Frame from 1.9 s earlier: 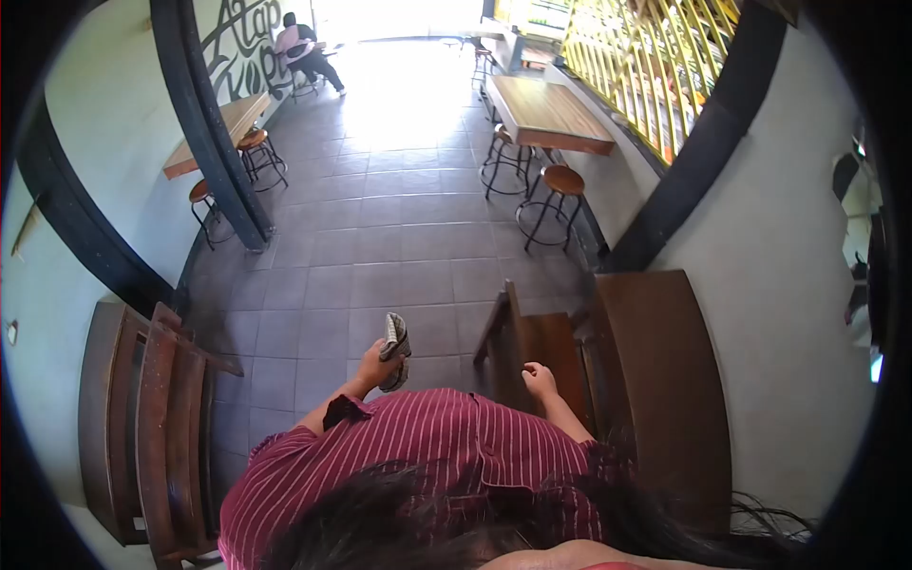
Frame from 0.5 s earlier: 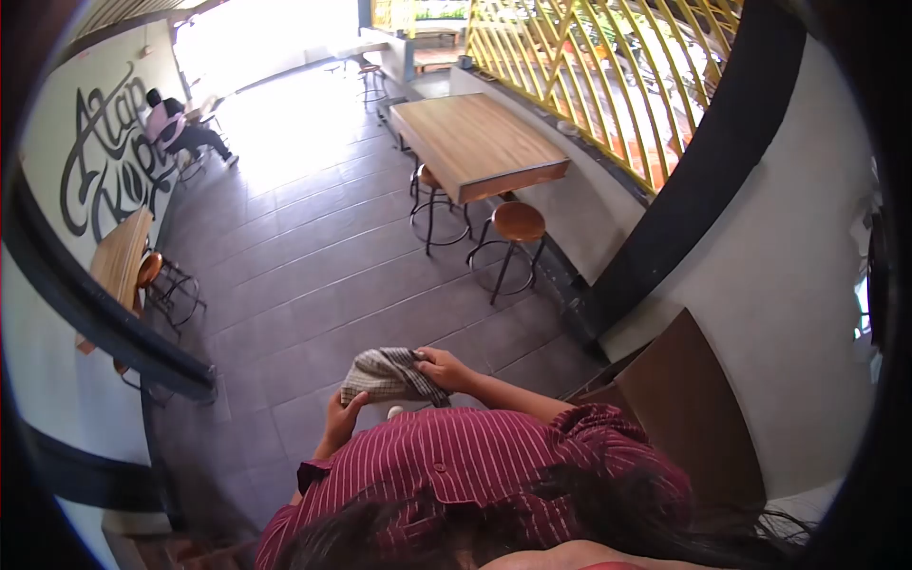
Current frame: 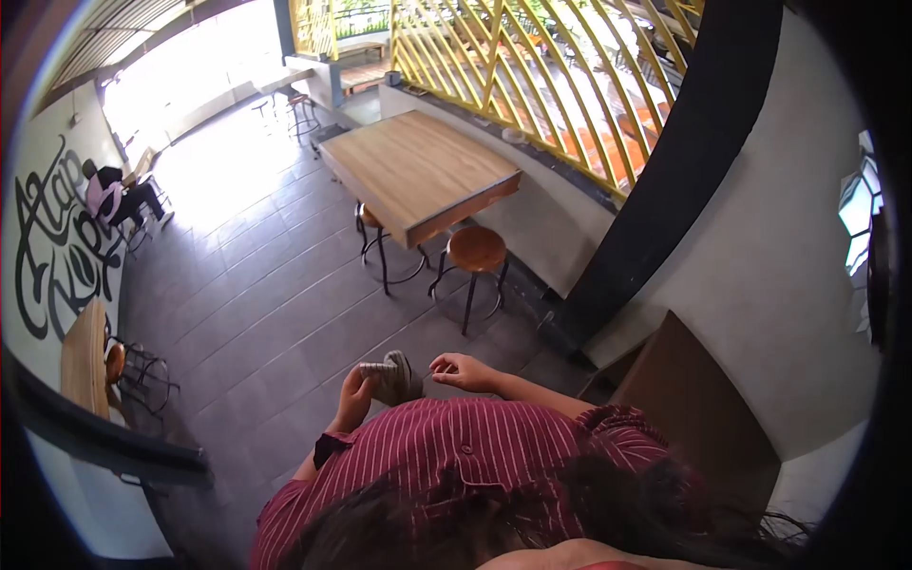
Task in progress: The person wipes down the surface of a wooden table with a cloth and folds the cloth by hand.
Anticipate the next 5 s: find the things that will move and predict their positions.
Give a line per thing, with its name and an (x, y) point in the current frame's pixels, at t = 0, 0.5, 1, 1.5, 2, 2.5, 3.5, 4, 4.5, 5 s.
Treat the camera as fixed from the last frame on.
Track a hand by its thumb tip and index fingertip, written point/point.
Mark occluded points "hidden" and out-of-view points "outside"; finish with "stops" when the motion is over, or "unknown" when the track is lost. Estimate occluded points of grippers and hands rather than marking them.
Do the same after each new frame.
checkered cloth: (393, 378) (479, 309) (473, 325) (485, 348) (474, 377) (418, 351) (422, 213) (413, 196) (416, 184) (401, 154)
left hand: (376, 377)/(380, 372) (477, 307)/(470, 306) (473, 327)/(469, 329) (483, 352)/(479, 348) (468, 383)/(467, 376) (418, 377)/(413, 373) (305, 237)/(305, 234) (288, 186)/(289, 182) (328, 150)/(330, 148) (329, 151)/(333, 150)
right hand: (434, 379)/(433, 368) (476, 328)/(481, 304) (483, 333)/(474, 322) (495, 360)/(484, 351) (485, 383)/(476, 378) (424, 338)/(422, 333) (420, 203)/(428, 195) (401, 186)/(408, 175) (423, 173)/(429, 172) (398, 150)/(406, 145)

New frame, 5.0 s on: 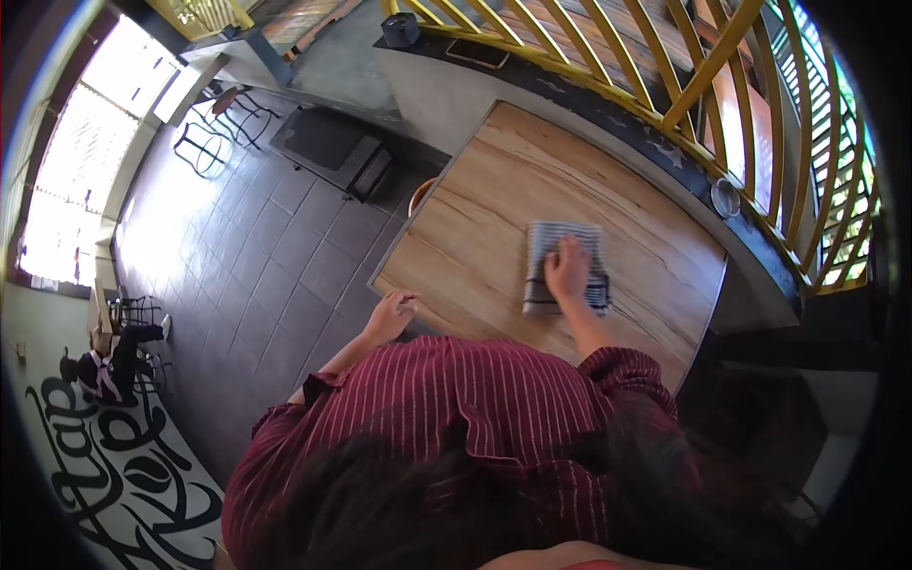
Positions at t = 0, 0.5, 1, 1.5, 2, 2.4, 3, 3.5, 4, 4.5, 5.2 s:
checkered cloth: (566, 269) (480, 241) (497, 203) (500, 199) (502, 198) (527, 157) (577, 173) (523, 136) (600, 181) (703, 277) (519, 133)
left hand: (413, 308)/(415, 296) (423, 208)/(429, 196) (464, 76)/(469, 57) (475, 74)/(482, 52) (482, 154)/(484, 131) (477, 148)/(479, 128) (478, 147)/(480, 128) (476, 149)/(480, 128) (472, 149)/(478, 129) (507, 165)/(494, 142) (507, 169)/(493, 148)
right hand: (554, 255)/(564, 238) (457, 243)/(469, 216) (485, 197)/(498, 179) (490, 196)/(502, 177) (492, 194)/(505, 175) (519, 149)/(528, 132) (575, 153)/(594, 153) (512, 124)/(521, 115) (591, 163)/(594, 150) (714, 251)/(730, 257) (498, 121)/(503, 109)

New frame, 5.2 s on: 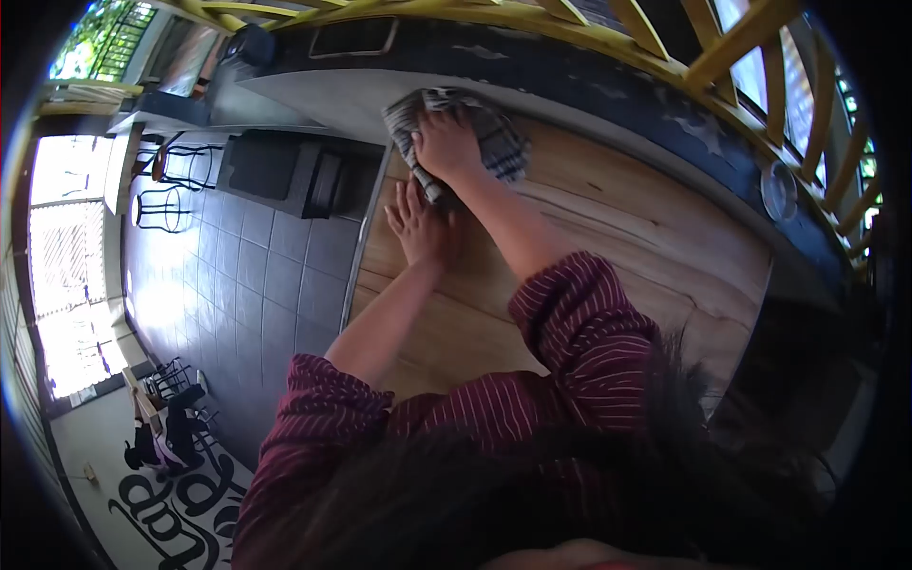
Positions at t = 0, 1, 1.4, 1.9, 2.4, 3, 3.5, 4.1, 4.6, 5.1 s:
checkered cloth: (456, 140) (741, 273) (721, 352) (686, 413) (741, 277) (647, 468) (651, 462) (490, 443) (470, 421) (375, 372)
right hand: (417, 135)/(421, 109) (762, 236)/(779, 249) (721, 336)/(744, 326) (690, 401)/(717, 392) (754, 243)/(774, 246) (647, 453)/(676, 452) (663, 453)/(685, 458) (462, 441)/(467, 428) (450, 409)/(476, 391) (588, 460)/(605, 450)

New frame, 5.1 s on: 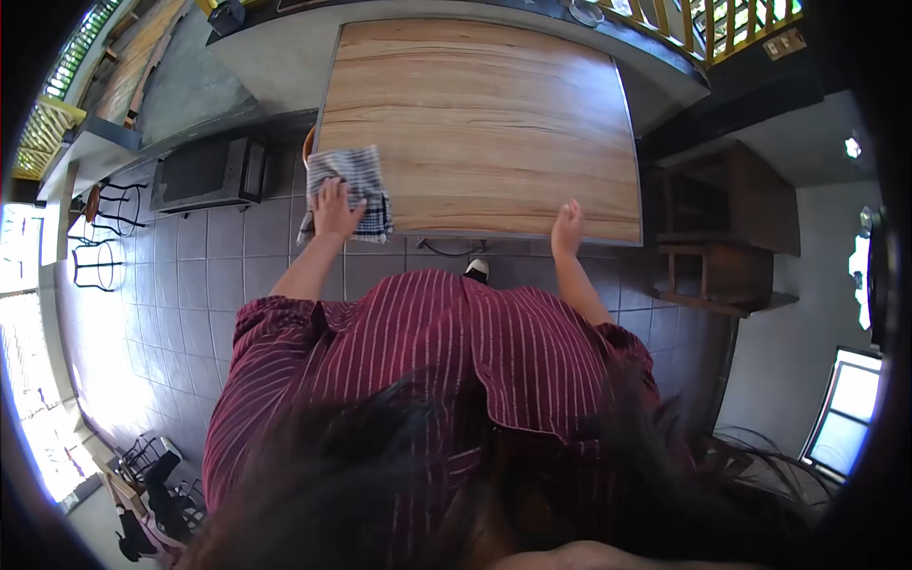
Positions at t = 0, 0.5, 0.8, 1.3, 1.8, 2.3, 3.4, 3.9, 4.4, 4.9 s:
checkered cloth: (346, 194) (332, 211) (445, 184) (344, 205) (351, 116) (362, 46) (559, 167) (481, 178) (607, 110) (418, 139)
left hand: (362, 202)/(348, 187) (352, 210)/(326, 193) (465, 199)/(452, 167) (363, 208)/(343, 181) unknown
right hand: (563, 205)/(572, 200) (567, 192)/(585, 173) unknown

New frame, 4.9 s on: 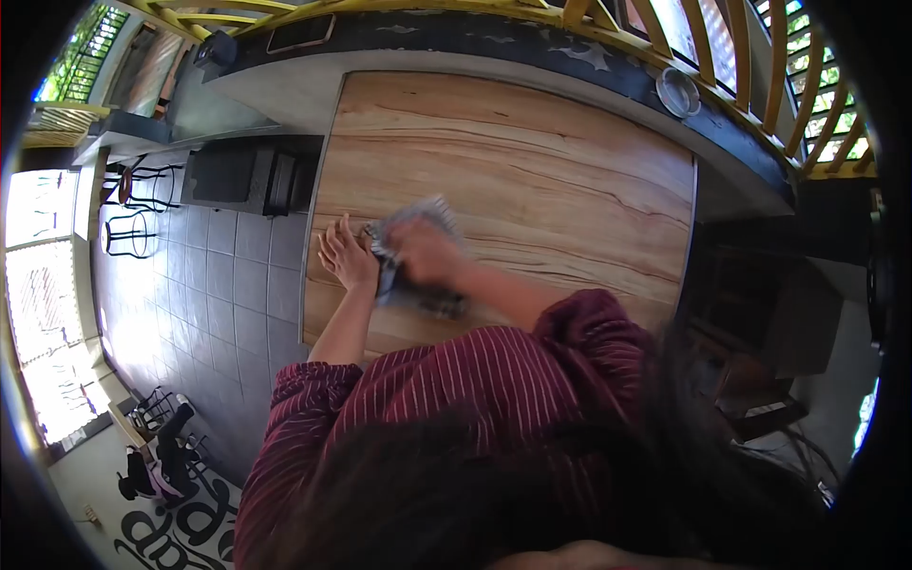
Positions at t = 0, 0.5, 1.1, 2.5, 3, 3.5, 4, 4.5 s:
checkered cloth: (419, 256) (612, 184) (430, 193) (455, 436) stops
left hand: (366, 234)/(344, 215) (369, 235)/(346, 215) (381, 244)/(351, 216) unknown
right hand: (406, 257)/(393, 233) (629, 167)/(647, 181) (417, 192)/(428, 166) unknown

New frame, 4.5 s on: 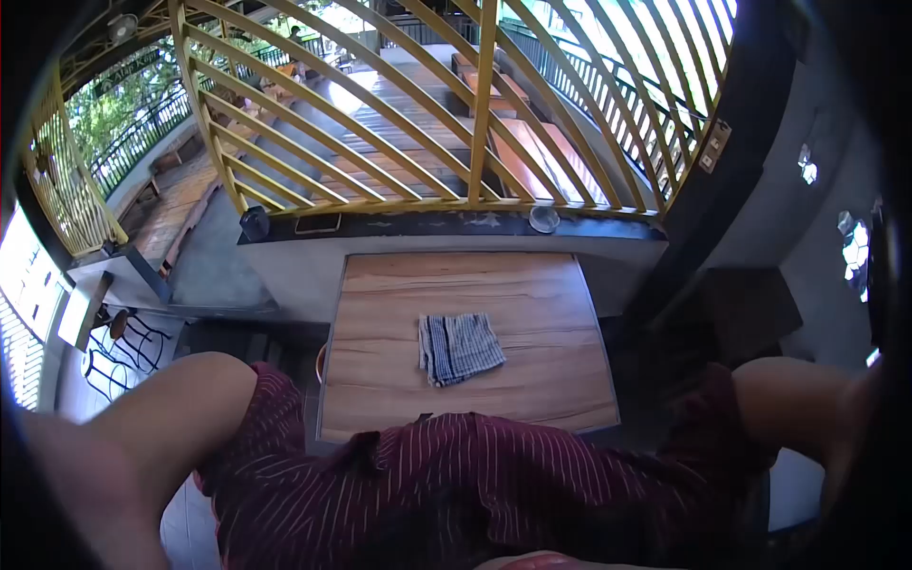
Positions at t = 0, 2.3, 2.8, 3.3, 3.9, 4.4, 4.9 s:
checkered cloth: (459, 348) (459, 348) (459, 348) (458, 344) (457, 340) (465, 375) (446, 384)

